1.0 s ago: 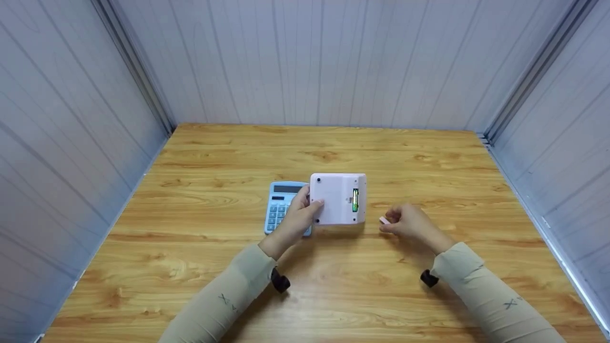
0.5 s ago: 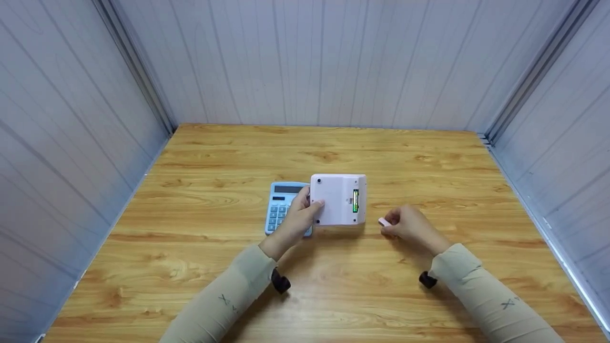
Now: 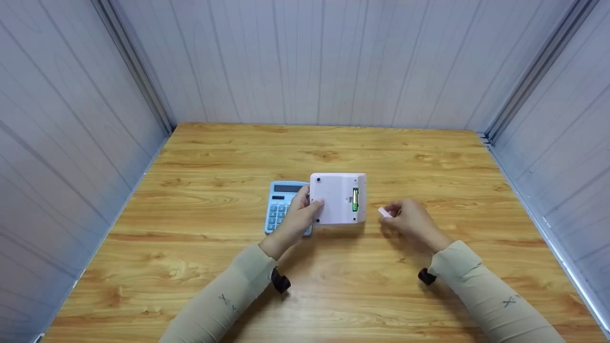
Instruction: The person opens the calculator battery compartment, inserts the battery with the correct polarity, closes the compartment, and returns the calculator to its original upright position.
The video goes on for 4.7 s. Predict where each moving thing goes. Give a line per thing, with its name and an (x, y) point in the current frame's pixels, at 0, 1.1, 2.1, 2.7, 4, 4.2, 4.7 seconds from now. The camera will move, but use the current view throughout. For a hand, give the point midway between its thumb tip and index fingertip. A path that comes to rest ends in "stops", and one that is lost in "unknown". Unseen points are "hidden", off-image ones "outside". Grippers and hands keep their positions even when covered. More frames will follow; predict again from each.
small pink battery cover: (384, 212) (368, 197) (361, 197) (362, 197) (362, 198) (362, 199) hidden
right hand: (379, 216) (363, 197) (355, 195) (358, 197) (362, 193) (362, 194) (361, 198)

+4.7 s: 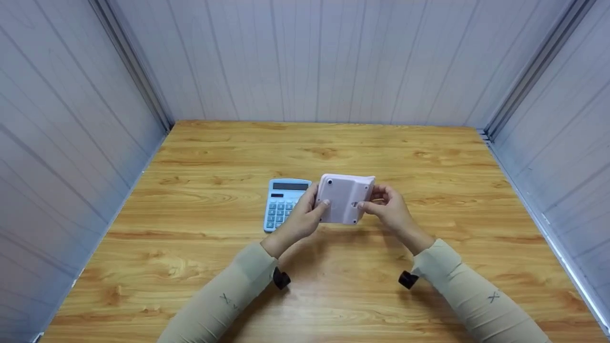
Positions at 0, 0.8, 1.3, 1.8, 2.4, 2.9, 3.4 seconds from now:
left hand: (327, 188) (334, 198) (338, 207) (343, 213) (334, 202) (334, 208) (336, 219)

